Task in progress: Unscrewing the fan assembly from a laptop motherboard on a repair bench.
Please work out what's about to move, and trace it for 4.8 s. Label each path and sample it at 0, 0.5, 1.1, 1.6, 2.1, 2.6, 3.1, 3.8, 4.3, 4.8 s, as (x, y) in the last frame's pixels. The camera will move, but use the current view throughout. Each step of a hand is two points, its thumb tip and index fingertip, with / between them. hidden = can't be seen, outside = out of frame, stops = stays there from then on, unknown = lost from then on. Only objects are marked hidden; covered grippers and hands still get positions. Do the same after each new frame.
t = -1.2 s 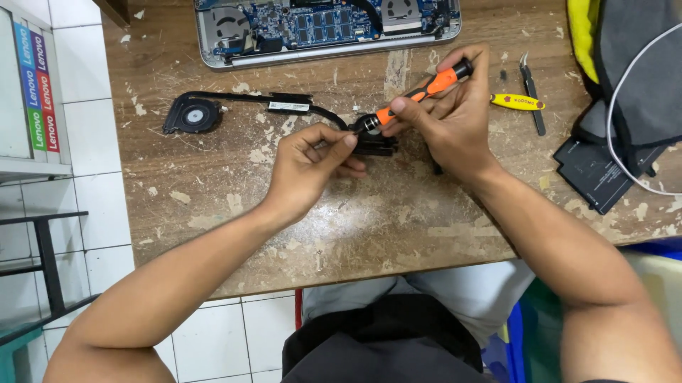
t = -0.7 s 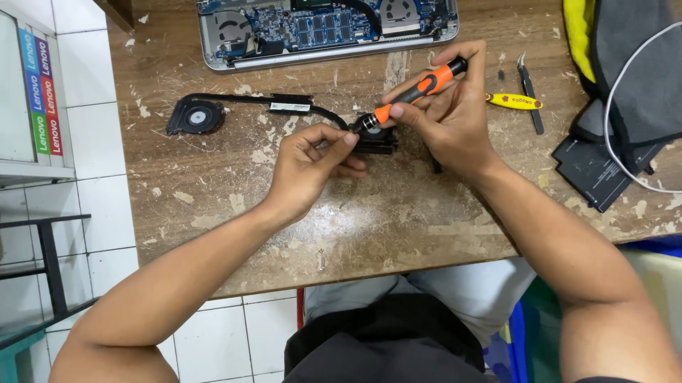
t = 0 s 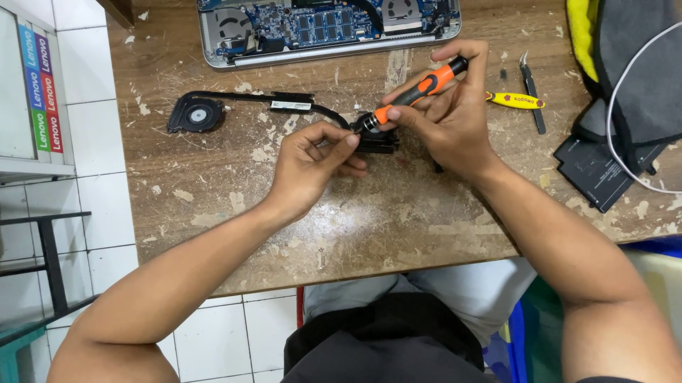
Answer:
orange and black screwdriver: (416, 93) (417, 92) (427, 85) (421, 102) (408, 114) (392, 121) (387, 125) (369, 140) (363, 136) (360, 138)
left hand: (357, 143)/(358, 142) (356, 145)/(358, 142) (355, 150)/(328, 140) (365, 164)/(364, 142) (365, 165)/(359, 150) (366, 165)/(358, 150) (366, 165)/(356, 152) (366, 165)/(362, 147) stops
right hand: (391, 110)/(434, 65) (391, 113)/(437, 58) (396, 98)/(463, 35) (396, 117)/(460, 56) (387, 133)/(441, 89) (374, 136)/(411, 100) (372, 144)/(405, 110) (376, 154)/(375, 128) (362, 150)/(368, 126) (368, 145)/(353, 127)

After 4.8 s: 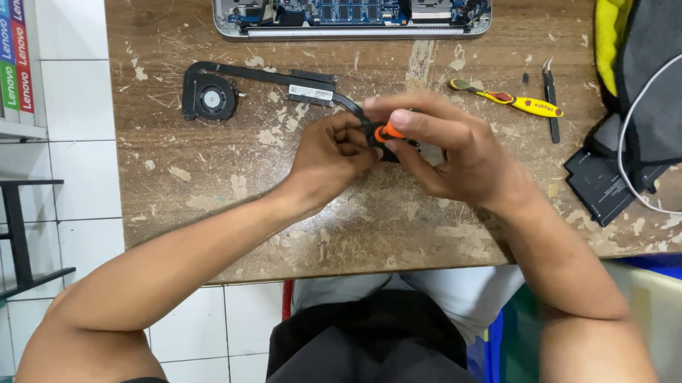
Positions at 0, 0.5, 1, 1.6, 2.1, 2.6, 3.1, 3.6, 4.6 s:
orange and black screwdriver: (391, 131) hidden hidden hidden hidden hidden (411, 119) (486, 80) (463, 75)
left hand: (381, 158)/(383, 136) (387, 156)/(380, 143) (387, 153)/(378, 144) (384, 154)/(383, 125) (388, 149)/(384, 129) (386, 151)/(382, 133) (381, 150)/(379, 131) (376, 143)/(377, 130) (370, 140)/(368, 131)
right hand: (393, 138)/(393, 118) (389, 144)/(369, 140) (373, 144)/(374, 128) (369, 144)/(369, 134) (381, 137)/(364, 139) (376, 134)/(364, 134) (378, 136)/(429, 103) (439, 92)/(546, 48) (438, 93)/(469, 23)

